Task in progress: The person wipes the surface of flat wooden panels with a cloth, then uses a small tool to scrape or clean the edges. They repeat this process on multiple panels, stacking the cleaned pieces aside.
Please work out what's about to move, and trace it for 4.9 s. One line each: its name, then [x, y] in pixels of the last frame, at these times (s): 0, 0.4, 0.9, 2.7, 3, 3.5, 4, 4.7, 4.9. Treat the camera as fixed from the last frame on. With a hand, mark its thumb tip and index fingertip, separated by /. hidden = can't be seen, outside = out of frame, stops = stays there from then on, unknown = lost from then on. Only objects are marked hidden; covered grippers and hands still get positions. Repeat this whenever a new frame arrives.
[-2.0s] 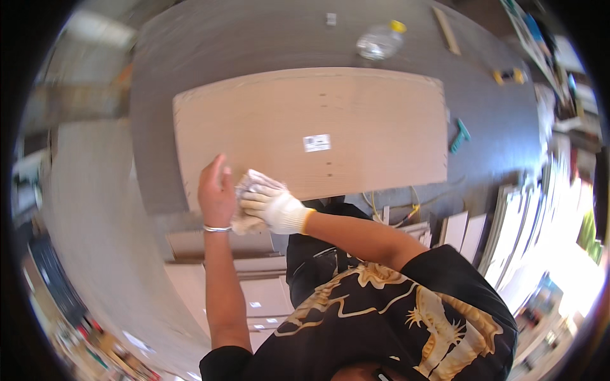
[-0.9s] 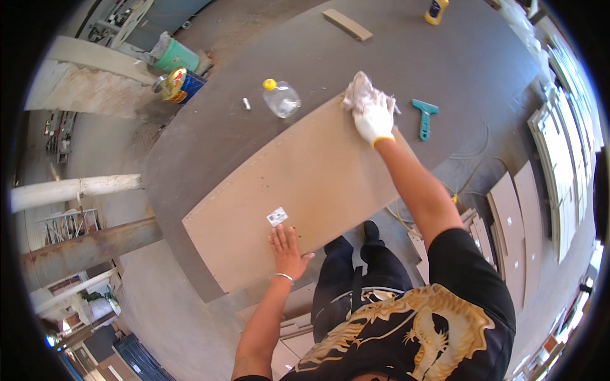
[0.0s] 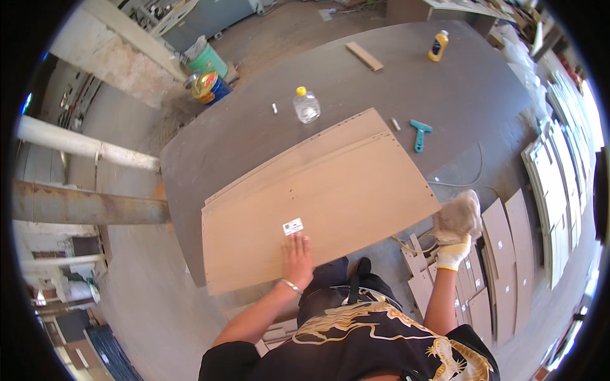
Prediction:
beige wiping cloth: [457, 217] [442, 263] [395, 223] [216, 237] [280, 262] [332, 231] [413, 177] [374, 81] [260, 145]
wooden panel with central label: [313, 211] [292, 154] [309, 193] [266, 204] [278, 210] [311, 197] [306, 191] [289, 263] [288, 314]
left hand: [305, 258]/[304, 236] [242, 121]/[236, 126] [269, 149]/[262, 151] [317, 212]/[308, 196] [341, 288]/[343, 278] [296, 254]/[286, 228] [287, 242]/[283, 222] [299, 296]/[292, 293] [295, 352]/[289, 350]
right hand: [467, 227]/[459, 213] [454, 269]/[450, 255] [376, 238]/[382, 228] [227, 269]/[225, 263] [300, 269]/[285, 267] [336, 248]/[330, 235] [412, 196]/[414, 185] [379, 80]/[366, 75] [261, 140]/[249, 141]

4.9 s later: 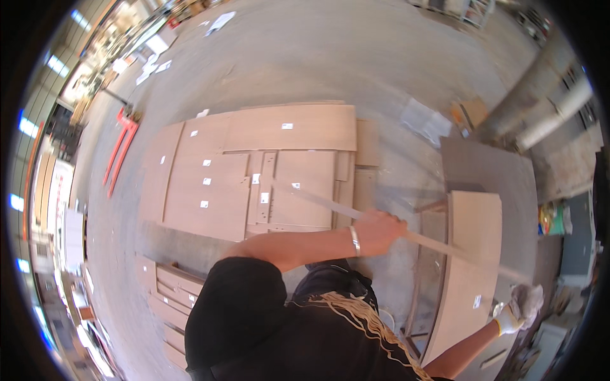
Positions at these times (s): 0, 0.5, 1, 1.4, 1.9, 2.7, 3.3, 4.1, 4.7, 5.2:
beige wiping cloth: [526, 303] [391, 239] [381, 256] [382, 282] [394, 338] [450, 357] [486, 311] [492, 190] [445, 201] [438, 239]
wooden panel with central label: [405, 234] [272, 156] [231, 165] [233, 159] hidden hidden hidden hidden hidden hidden
wooden panel with off-center label: [470, 276] [470, 276] [470, 276] [470, 276] [470, 276] [455, 281] [445, 279] [445, 263] [447, 271] [437, 274]
left hand: [387, 238]/[391, 232] [260, 182]/[256, 183] [208, 175]/[206, 176] [237, 176]/[233, 169] [391, 251]/[400, 247] [450, 248]/[466, 239] [443, 263]/[457, 250] [449, 279]/[452, 270] [453, 281]/[466, 269] [407, 289]/[417, 290]
right hand: [529, 307]/[531, 297] [405, 235]/[400, 231] [391, 250]/[388, 248] [393, 280]/[391, 279] [395, 349]/[399, 340] [441, 351]/[448, 351] [474, 311]/[484, 303] [485, 195]/[488, 188] [443, 211]/[441, 200] [429, 262]/[432, 248]

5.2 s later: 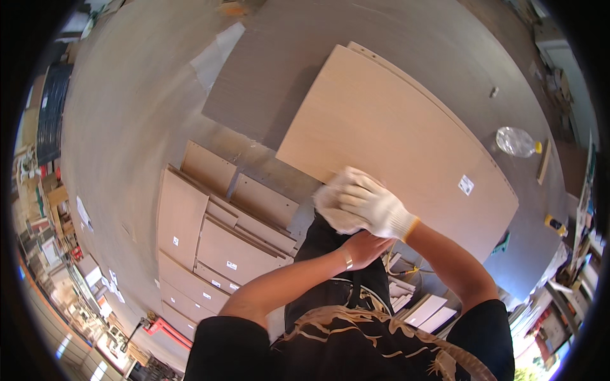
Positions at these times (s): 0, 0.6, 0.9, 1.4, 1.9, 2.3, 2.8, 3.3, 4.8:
beige wiping cloth: [338, 201] [320, 181] [474, 259] [321, 173] [444, 233] [493, 245] [488, 225] stops
wooden panel with off-center label: [400, 152] [400, 152] [391, 151] [391, 158] [387, 151] [392, 144] [398, 153] [406, 148] [413, 154]
small metal scraper blade: [508, 225] [508, 225] [508, 225] [508, 225] [508, 225] [508, 225] [460, 220] [374, 211] [388, 200]
left hand: [376, 250]/[387, 235] [374, 158]/[377, 138] [303, 119]/[302, 96] [291, 120]/[291, 96] [282, 112]/[279, 88] [303, 114]/[288, 93] [315, 124]/[296, 104] [332, 131]/[322, 105] [339, 135]/[333, 107]
right hand: [360, 223]/[348, 206] [328, 207]/[332, 186] [457, 261]/[463, 252] [307, 197]/[320, 166] [424, 245]/[431, 235] [470, 245]/[484, 237] [506, 214]/[506, 214] [383, 217]/[381, 209] [378, 203]/[383, 200]

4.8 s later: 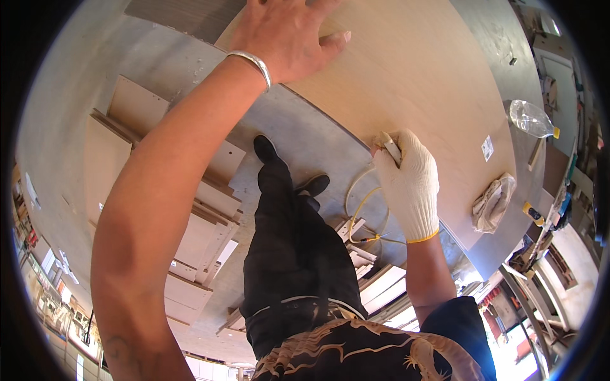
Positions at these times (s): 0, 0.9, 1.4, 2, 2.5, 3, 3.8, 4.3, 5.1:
wooden panel with off-center label: [419, 95] [423, 91] [417, 87] [393, 64] [393, 64] [413, 61] [406, 71] [430, 55] [451, 52]
small metal scraper blade: [391, 149] [378, 151] [394, 152] [351, 112] [334, 85] [302, 62] [271, 74] [291, 57] [300, 47]
left hand: [333, 32]/outside [343, 36]/outside [307, 8]/outside [213, 3]/outside [276, 102]/[243, 69] [267, 77]/[247, 54] [263, 91]/[238, 59] [293, 95]/[261, 53] [299, 96]/[275, 50]
right hand: [379, 150]/[385, 148] [365, 152]/[377, 157] [377, 148]/[384, 159] [331, 118]/[349, 126] [311, 85]/[331, 89] [286, 67]/[289, 64] [256, 67]/[262, 61] [266, 60]/[274, 52] [270, 55]/[281, 54]

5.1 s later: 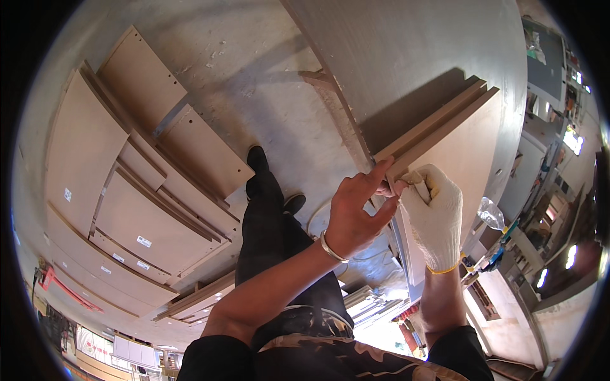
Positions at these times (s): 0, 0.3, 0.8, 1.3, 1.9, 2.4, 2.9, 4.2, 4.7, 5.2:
beige wiping cloth: [444, 261] [444, 261] [444, 261] [444, 261] [444, 261] [444, 261] [444, 261] [444, 261] [427, 245] [433, 272]
wooden panel with off-center label: [464, 164] [463, 163] [432, 173] [401, 167] [377, 155] [374, 149] stops
small metal scraper blade: [418, 186] [417, 182] [427, 227] [401, 255] [364, 279] [348, 289] [366, 293] [433, 265] stops
left hand: [389, 205]/[389, 159] [388, 206]/[389, 161] [381, 198]/[371, 151] [373, 166]/[365, 147] [370, 169]/[351, 126] [379, 211]/[359, 172] [408, 246]/[422, 233] [418, 212]/[438, 198] stops
right hand: [401, 182]/[404, 180] [399, 179]/[402, 180] [407, 227]/[408, 223] [386, 252]/[393, 248] [351, 282]/[353, 280] [341, 293]/[339, 289] [366, 295]/[359, 290] [421, 259]/[440, 258] [436, 243]/[437, 239] [406, 279]/[415, 273]

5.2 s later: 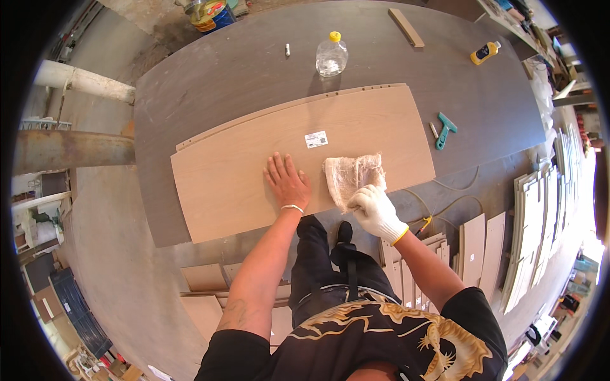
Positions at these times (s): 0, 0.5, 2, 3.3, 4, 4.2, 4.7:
beige wiping cloth: [355, 179] [352, 163] [409, 251] [415, 119] [276, 104] [408, 96] [171, 136]
wooden panel with off-center label: [303, 164] [303, 164] [285, 134] [292, 180] [307, 183] [306, 184] [297, 177]
left hand: [300, 173]/[286, 155] [300, 172]/[286, 154] [265, 80]/[249, 90] [272, 170]/[257, 147] [285, 177]/[270, 152] [295, 179]/[278, 154] [316, 181]/[308, 166]
right hand: [358, 212]/[352, 200] [347, 206]/[342, 161] [413, 259]/[412, 242] [401, 120]/[413, 114] [288, 119]/[285, 107] [385, 106]/[385, 99] [178, 143]/[180, 135]

